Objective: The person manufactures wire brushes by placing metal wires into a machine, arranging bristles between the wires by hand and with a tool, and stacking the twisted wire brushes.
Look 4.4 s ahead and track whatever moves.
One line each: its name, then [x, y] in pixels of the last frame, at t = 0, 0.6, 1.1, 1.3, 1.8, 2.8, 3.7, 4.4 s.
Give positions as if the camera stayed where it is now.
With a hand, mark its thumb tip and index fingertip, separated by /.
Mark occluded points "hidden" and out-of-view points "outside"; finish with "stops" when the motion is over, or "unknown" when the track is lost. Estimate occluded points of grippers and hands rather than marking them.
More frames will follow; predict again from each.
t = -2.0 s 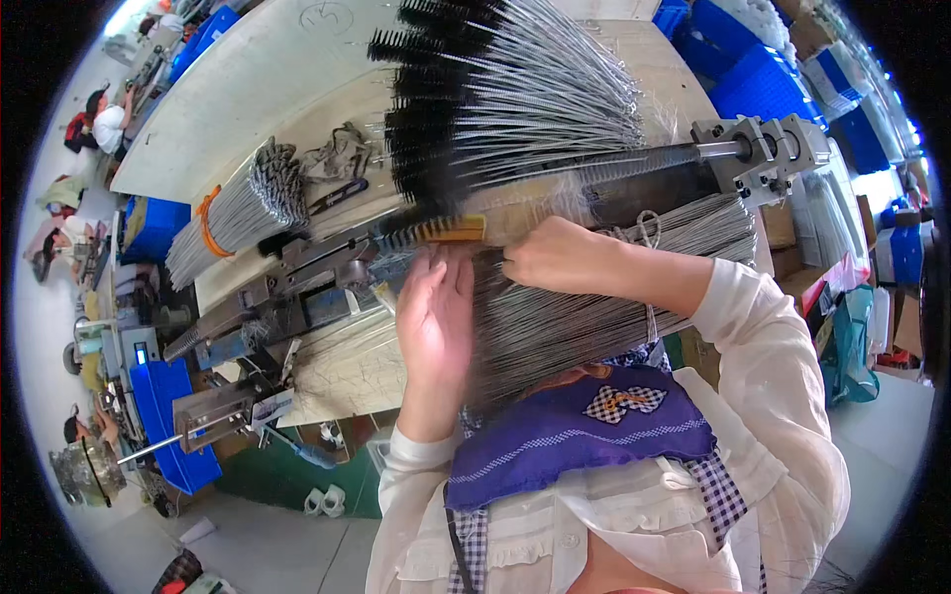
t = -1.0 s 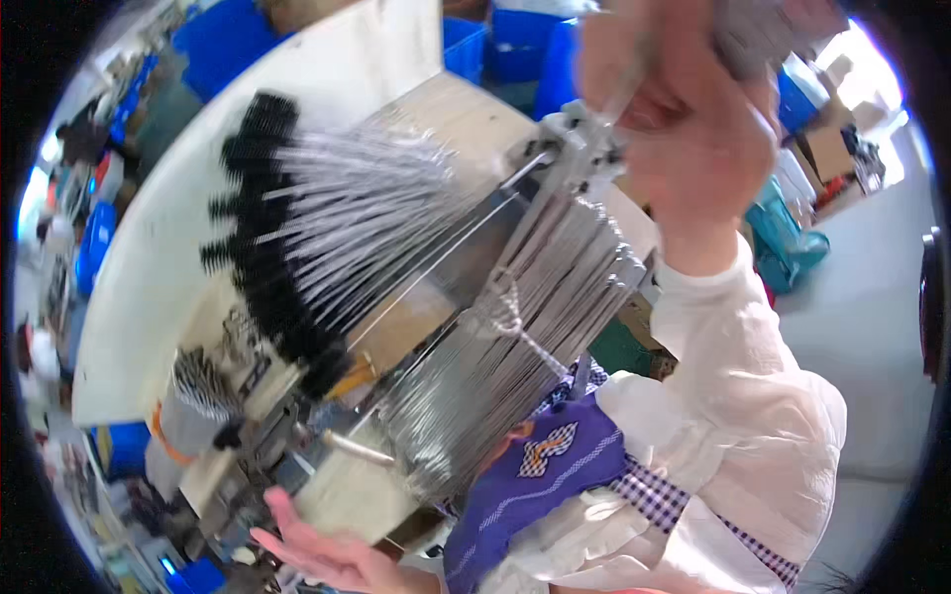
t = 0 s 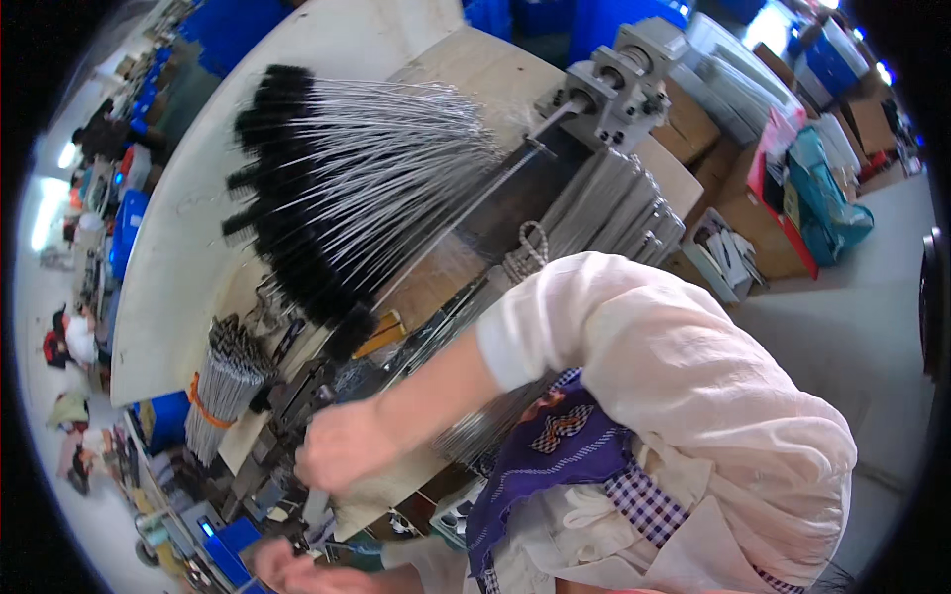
flat metal blade tool: hidden [468, 263] [462, 116] [459, 49] [365, 377] hidden [400, 207] [338, 288]
yellow bristle tray: [379, 334] [379, 334] [379, 334] [379, 334] [379, 334] [377, 330] [400, 236] [362, 331]
twisted wire brush: [431, 245] [446, 251] [348, 157] [345, 178] hidden hidden hidden hidden
folded metal brush wire: [311, 341] [377, 332] [374, 420] [381, 390] [417, 270] [392, 294] stops
tuft of black bristles: hidden hidden hidden hidden hidden [321, 486] [391, 283] [339, 360]
white-handled clamp lever: [361, 423] [340, 450] stops
left hand: [294, 564]/[311, 553] [398, 443]/[402, 441] [390, 485]/[391, 490] [460, 344]/[455, 361] [330, 395]/[326, 391] [320, 493]/[337, 478] [412, 286]/[428, 303] [342, 362]/[372, 367]
right hand: [335, 460]/[324, 452] [491, 241]/[461, 234] [422, 115]/[420, 112] [443, 87]/[444, 82] [374, 350]/[357, 347] [403, 310]/[383, 305] [405, 226]/[421, 220] [361, 315]/[347, 313]

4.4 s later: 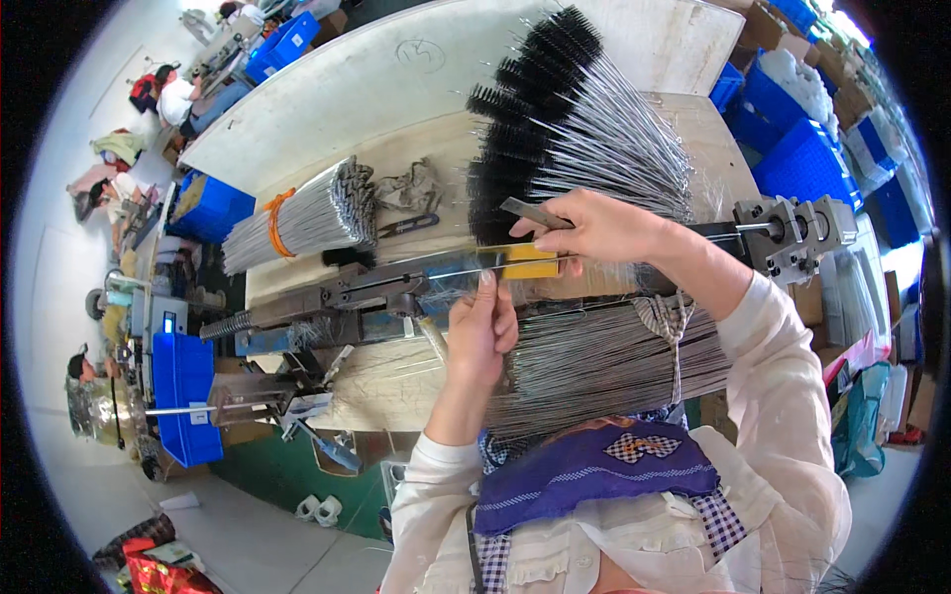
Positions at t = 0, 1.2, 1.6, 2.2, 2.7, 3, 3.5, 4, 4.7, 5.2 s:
flat metal blade tool: [535, 214] [497, 244] [527, 215] [527, 217] [522, 218] [522, 220] [565, 258] [557, 250] stops
yellow bristle tray: [528, 261] [506, 268] [517, 262] [517, 264] [512, 266] [514, 266] stops
left hand: [483, 273]/[505, 297] [495, 274]/[517, 305] [469, 315]/[455, 315] [468, 292]/[470, 305] [532, 307]/[548, 316] [520, 291]/[540, 294] [511, 291]/[534, 291] [520, 295]/[540, 296] [528, 287]/[541, 292] [444, 293]/[524, 266]
right hand: [542, 248]/[521, 238] [527, 254]/[512, 251] [531, 245]/[520, 248] [532, 245]/[518, 252] [528, 244]/[515, 249] [529, 244]/[518, 254] [589, 254]/[587, 243] [563, 274]/[553, 238] stops

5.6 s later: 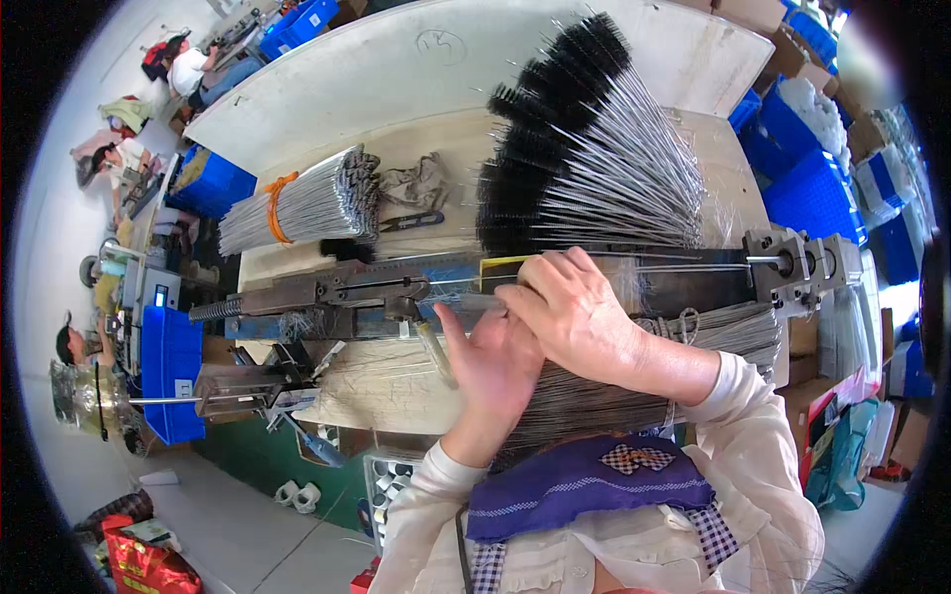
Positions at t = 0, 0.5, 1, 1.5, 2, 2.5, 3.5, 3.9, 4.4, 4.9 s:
flat metal blade tool: [478, 303] [499, 269] [484, 270] [466, 273] [465, 273] [454, 252] [484, 246] [528, 306] [560, 352] hidden
yellow bristle tray: [504, 270] [505, 275] [476, 273] [476, 278] [473, 278] [473, 276] [474, 275] [459, 275] [513, 290] [513, 290]
tuft of black bristles: [501, 279] [498, 285] [473, 282] [469, 285] [471, 281] [472, 281] [471, 282] [470, 284] [512, 285] [512, 285]
blue-handled bending lever: [316, 444] [316, 444] [316, 444] [316, 444] [316, 444] [316, 444] [316, 444] [316, 444] [316, 444] [280, 466]
left hand: [429, 308]/[521, 274] [422, 306]/[507, 285] [398, 301]/[478, 278] [396, 305]/[477, 278] [397, 300]/[479, 272] [397, 304]/[476, 273] [398, 304]/[474, 274] [403, 292]/[467, 277] [495, 318]/[509, 294] [294, 460]/[253, 460]
right hand: [534, 318]/[515, 293] [523, 264]/[518, 260] [525, 278]/[509, 271] [499, 267]/[489, 261] [503, 271]/[490, 263] [491, 261]/[484, 257] [523, 269]/[511, 238] [523, 306]/[506, 266] [588, 342]/[587, 335] [685, 318]/[689, 299]

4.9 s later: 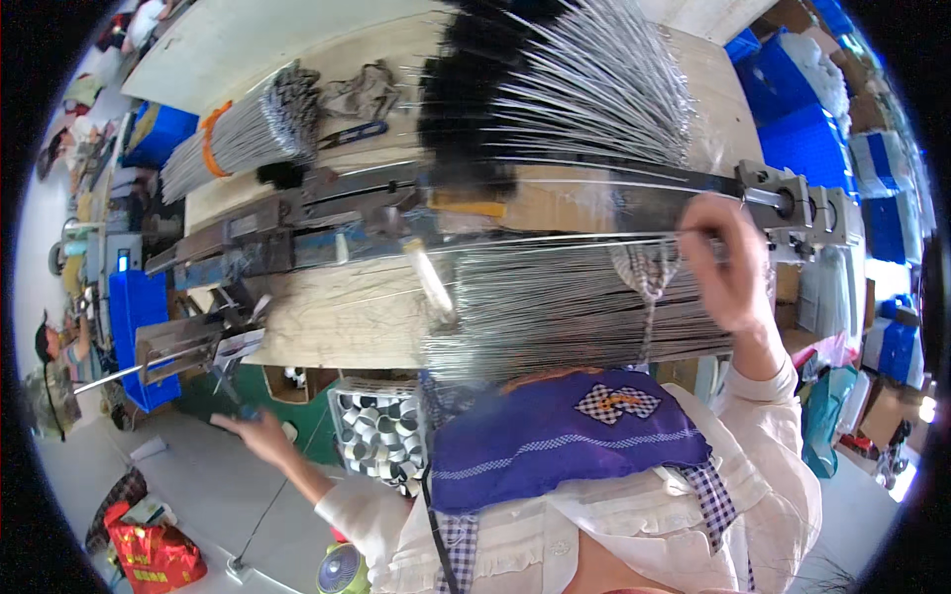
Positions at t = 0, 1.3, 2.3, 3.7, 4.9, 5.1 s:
flat metal blade tool: hidden [466, 288] [612, 228] hidden outside hidden
folded metal brush wire: [587, 178] [587, 178] [593, 189] hidden outside outside
folded metal brush wire: [550, 241] hidden hidden [570, 158] [581, 178] [581, 178]
tuft of black bristles: [470, 181] [470, 181] [477, 185] hidden outside hidden
white-handled clamp lever: [431, 285] [445, 248] [371, 254] [344, 268] [377, 277] [377, 277]
blue-handled bending lever: [242, 408] [273, 379] stops
left hand: [254, 400]/[214, 407] [285, 378]/[308, 367] [403, 285]/[417, 301] [346, 251]/[362, 273] [379, 258]/[368, 248] [338, 247]/[327, 234]
right hand: [689, 247]/[696, 225] [455, 304]/[434, 244] [645, 217]/[633, 191] [416, 186]/[412, 171] outside unknown

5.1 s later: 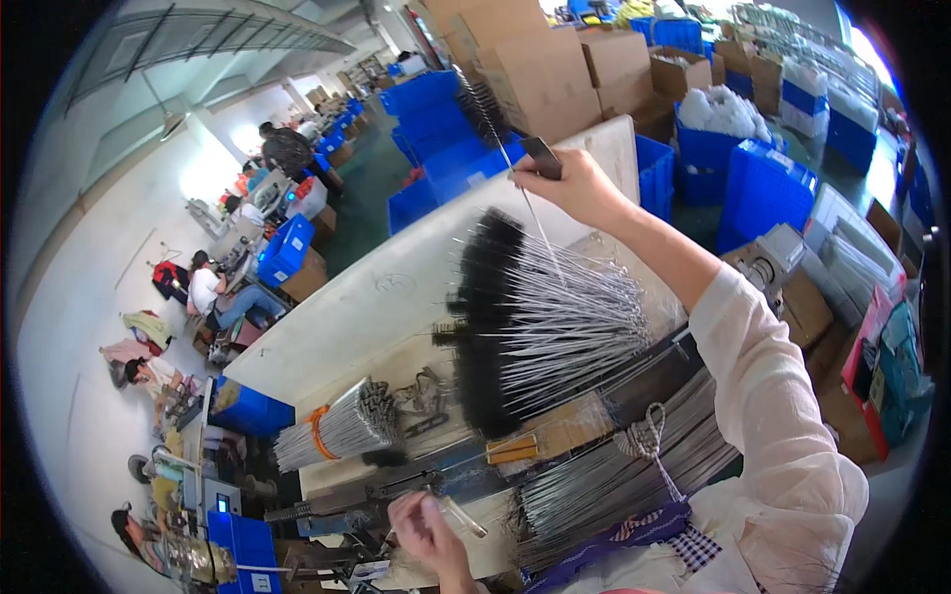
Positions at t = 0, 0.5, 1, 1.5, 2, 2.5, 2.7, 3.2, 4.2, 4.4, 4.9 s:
flat metal blade tool: [542, 157] [497, 317] [471, 368] [485, 356] [531, 436] [569, 501] [582, 522] [577, 468] [562, 364] [542, 375] [492, 400]
yellow bristle tray: [513, 448] [513, 448] [513, 448] [513, 448] [513, 448] [513, 448] [513, 448] [522, 458] [553, 391] [483, 440] [490, 447]
folded metal brush wire: [526, 196] [473, 381] [473, 422] [475, 424] [481, 390] [526, 276] hidden hidden hidden hidden hidden
tuft of black bristles: [483, 110] [417, 288] [419, 345] [422, 351] [408, 316] hidden hidden hidden hidden hidden hidden
left hand: [431, 501]/[424, 495] [511, 423]/[509, 396] [518, 454]/[515, 442] [521, 456]/[517, 446] [517, 471]/[514, 459] [426, 550]/[446, 550] [406, 568]/[427, 571] [391, 537]/[409, 535] [482, 452]/[500, 461] [468, 459]/[485, 467] [480, 458]/[508, 452]
right hand: [517, 179]/[518, 177] [469, 368]/[471, 374] [452, 382]/[461, 368] [470, 384]/[470, 380] [476, 384]/[488, 364] [517, 265]/[524, 262] [587, 497]/[567, 498] [546, 448]/[538, 439] [552, 384]/[554, 375] [502, 429]/[496, 423] [499, 428]/[499, 433]

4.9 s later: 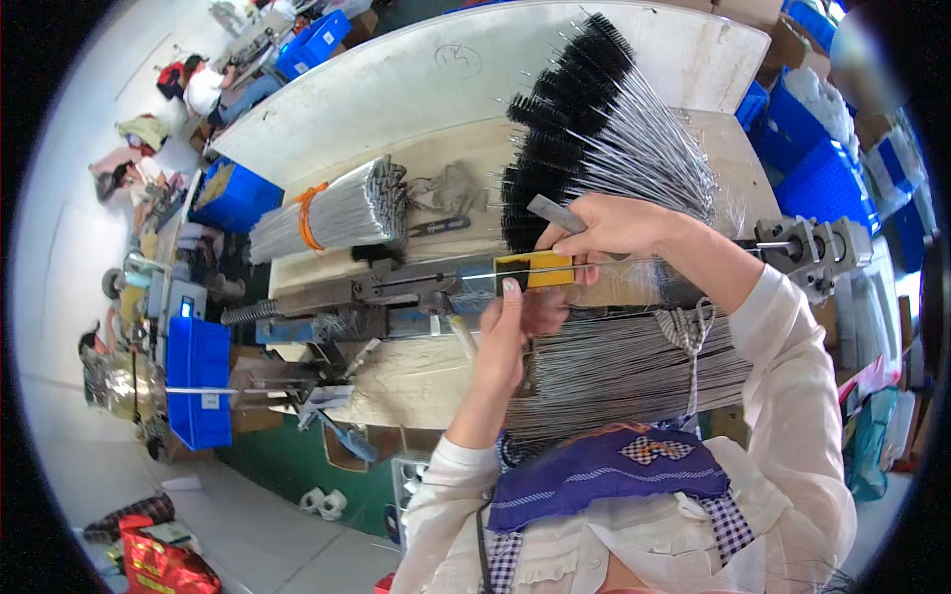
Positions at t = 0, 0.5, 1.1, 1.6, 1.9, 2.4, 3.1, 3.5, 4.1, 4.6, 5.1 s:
flat metal blade tool: [556, 214] [482, 303] [507, 264] [500, 264] [494, 268] [508, 234] [606, 262] [642, 273] [876, 284] [917, 272] [537, 335]
yellow bristle tray: [535, 270] [489, 272] [506, 272] [502, 274] [500, 273] [503, 273] [518, 287] [551, 281] stops
folded metal brush wire: hidden hidden hidden hidden hidden hidden hidden hidden [658, 308] [749, 361] hidden
tuft of black bristles: [513, 275] [480, 281] [505, 272] [499, 277] [497, 277] [501, 276] [553, 273] stops
white-handled clamp lever: [462, 336] [462, 336] [462, 336] [462, 336] [462, 336] [462, 336] [462, 336] [462, 336] [462, 336] [462, 336] [524, 338]
blue-handled bending lever: [352, 443] [352, 443] [352, 443] [352, 443] [352, 443] [352, 443] [352, 443] [352, 443] [312, 452] [344, 472] [344, 472]
left hand: [513, 281]/[542, 286] [431, 298]/[511, 270] [428, 293]/[510, 272] [423, 300]/[499, 266] [426, 294]/[502, 268] [426, 298]/[503, 270] [504, 298]/[515, 276] [503, 366]/[528, 344] [332, 460]/[295, 464] [597, 418]/[590, 352] [450, 408]/[456, 379]
right hand: [555, 249]/[546, 258] [531, 296]/[508, 277] [539, 263]/[532, 259] [529, 258]/[523, 252] [530, 266]/[524, 259] [542, 258]/[526, 233] [627, 321]/[620, 302] [657, 317]/[654, 308] [860, 278]/[853, 282] [869, 265]/[821, 258] [528, 371]/[522, 343]

